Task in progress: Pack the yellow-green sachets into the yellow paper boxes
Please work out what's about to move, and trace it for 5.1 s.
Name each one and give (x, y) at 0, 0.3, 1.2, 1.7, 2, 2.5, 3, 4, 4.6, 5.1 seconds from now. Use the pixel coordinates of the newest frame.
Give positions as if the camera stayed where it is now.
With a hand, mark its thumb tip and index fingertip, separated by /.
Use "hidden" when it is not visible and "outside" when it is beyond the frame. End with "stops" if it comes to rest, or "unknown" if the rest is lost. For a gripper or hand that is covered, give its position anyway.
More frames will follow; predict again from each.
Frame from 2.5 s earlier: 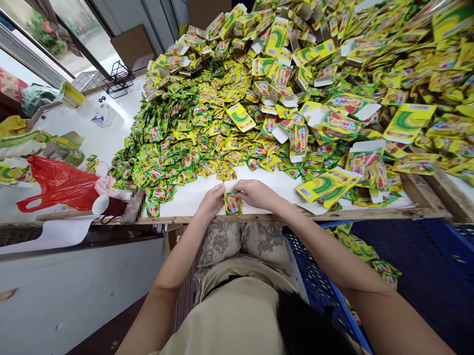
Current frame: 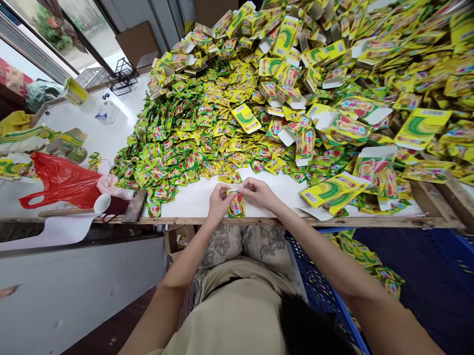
yellow paper box: (322, 191) (322, 191) (322, 191) (322, 191) (322, 191) (322, 191) (322, 191) (314, 193) (213, 197) (206, 198)
left hand: (238, 193)/(229, 190) (236, 196)/(232, 192) (232, 190)/(232, 190) (233, 198)/(231, 195) (236, 199)/(231, 195) (239, 198)/(235, 194) (229, 192)/(227, 189) (238, 199)/(238, 195) (220, 201)/(216, 189) (209, 198)/(206, 189)
right hand: (239, 192)/(242, 190) (240, 196)/(238, 193) (236, 190)/(240, 191) (240, 196)/(238, 196) (238, 198)/(238, 196) (237, 193)/(237, 189) (308, 228)/(303, 223) (323, 179)/(327, 175) (241, 182)/(244, 178) (243, 174)/(248, 174)

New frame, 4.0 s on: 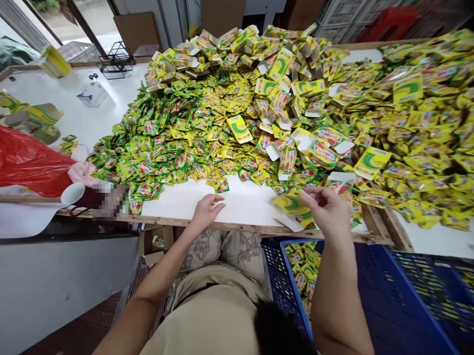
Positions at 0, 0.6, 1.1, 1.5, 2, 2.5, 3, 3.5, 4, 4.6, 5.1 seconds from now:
yellow paper box: (291, 205) (200, 199) (192, 199) (188, 200) (188, 200) (188, 200) (188, 200) (188, 200) (188, 200) (188, 200) (204, 204)
bunch of yellow-green sachets: hidden (225, 184) (230, 186) (226, 195) (220, 197) (219, 197) (218, 202) (220, 201) (223, 203) (227, 199) (233, 192)
left hand: (224, 204)/(224, 200) (207, 204)/(204, 191) (196, 200)/(194, 191) (223, 194)/(225, 194) (213, 191)/(219, 192) (212, 193)/(219, 192) (230, 210)/(226, 197) (229, 208)/(223, 198) (226, 213)/(222, 197) (224, 209)/(216, 193) (211, 212)/(205, 197)
right hand: (300, 194)/(304, 190) (229, 188)/(232, 184) (230, 181)/(235, 181) (233, 196)/(237, 195) (226, 192)/(230, 191) (227, 193)/(228, 192) (224, 200)/(222, 200) (224, 201)/(225, 198) (219, 207)/(221, 197) (225, 200)/(228, 198) (230, 191)/(236, 189)

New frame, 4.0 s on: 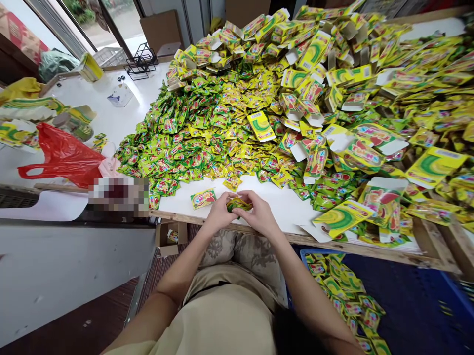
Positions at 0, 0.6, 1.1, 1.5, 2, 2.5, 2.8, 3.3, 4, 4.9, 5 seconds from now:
yellow paper box: (203, 198) (203, 198) (219, 203) (224, 204) (227, 203) (227, 204) (229, 205) (232, 202) (229, 207) stops
bunch of yellow-green sachets: (238, 204) (244, 201) (250, 194) (245, 199) (244, 198) (244, 199) (244, 200) (242, 196) hidden hidden hidden
left hand: (242, 215)/(238, 198) (239, 211)/(231, 194) (226, 213)/(220, 196) (231, 212)/(224, 197) (234, 212)/(226, 197) (235, 213)/(227, 196) (237, 216)/(230, 198) (239, 211)/(231, 200) (236, 210)/(230, 205) stops
right hand: (235, 208)/(237, 198) (241, 201)/(245, 200) (246, 192)/(253, 190) (240, 199)/(243, 199) (244, 193)/(244, 196) (245, 199)/(247, 200) (241, 200)/(248, 203) (239, 195)/(241, 196) (239, 189)/(235, 186) (230, 194)/(227, 192) (231, 196)/(230, 197)

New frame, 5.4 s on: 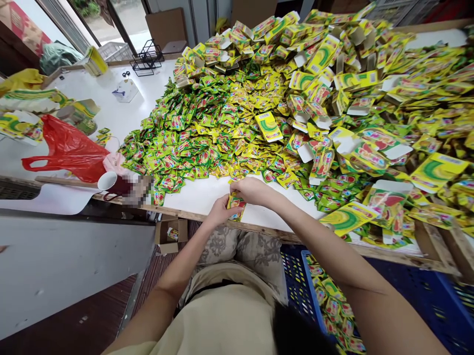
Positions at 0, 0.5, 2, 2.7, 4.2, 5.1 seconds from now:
left hand: (244, 209)/(239, 203) (243, 209)/(239, 203) (235, 191)/(240, 195) (241, 204)/(242, 198) (240, 218)/(240, 206) (243, 214)/(244, 206)

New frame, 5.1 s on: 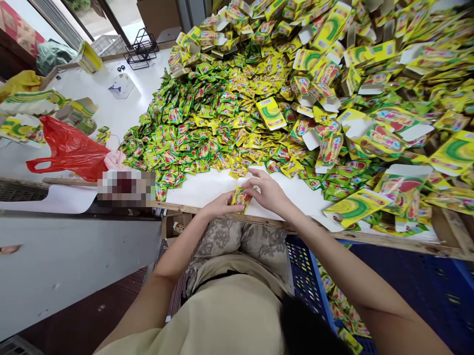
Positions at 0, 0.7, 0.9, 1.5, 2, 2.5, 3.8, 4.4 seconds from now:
left hand: (245, 207)/(247, 198) (239, 184)/(244, 193) (238, 186)/(233, 179) (234, 187)/(232, 188) (238, 187)/(240, 181) (238, 185)/(236, 184) (239, 188)/(243, 183) (234, 181)/(239, 183)
right hand: (247, 189)/(244, 190) (238, 188)/(245, 196) (238, 187)/(246, 196) (244, 187)/(243, 191) (240, 188)/(245, 180) (243, 186)/(240, 187) (247, 184)/(244, 183) (240, 190)/(238, 188)

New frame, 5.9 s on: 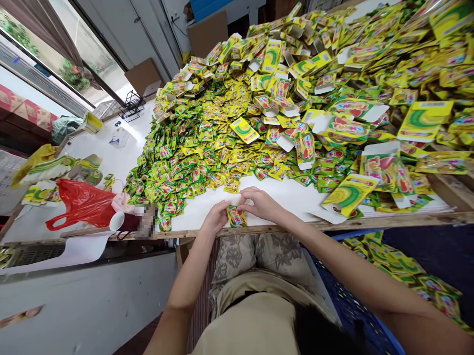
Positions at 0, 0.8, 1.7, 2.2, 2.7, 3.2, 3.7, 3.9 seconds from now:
left hand: (231, 201)/(234, 200) (233, 204)/(235, 196) (234, 204)/(234, 201) (232, 204)/(233, 201) (234, 212)/(235, 207) (244, 205)/(238, 200) (238, 199)/(236, 190) (240, 198)/(241, 188)
right hand: (237, 208)/(241, 207) (233, 204)/(227, 201) (235, 204)/(231, 202) (236, 204)/(232, 201) (241, 211)/(232, 205) (243, 202)/(240, 197) (358, 226)/(356, 225) (309, 200)/(307, 199)

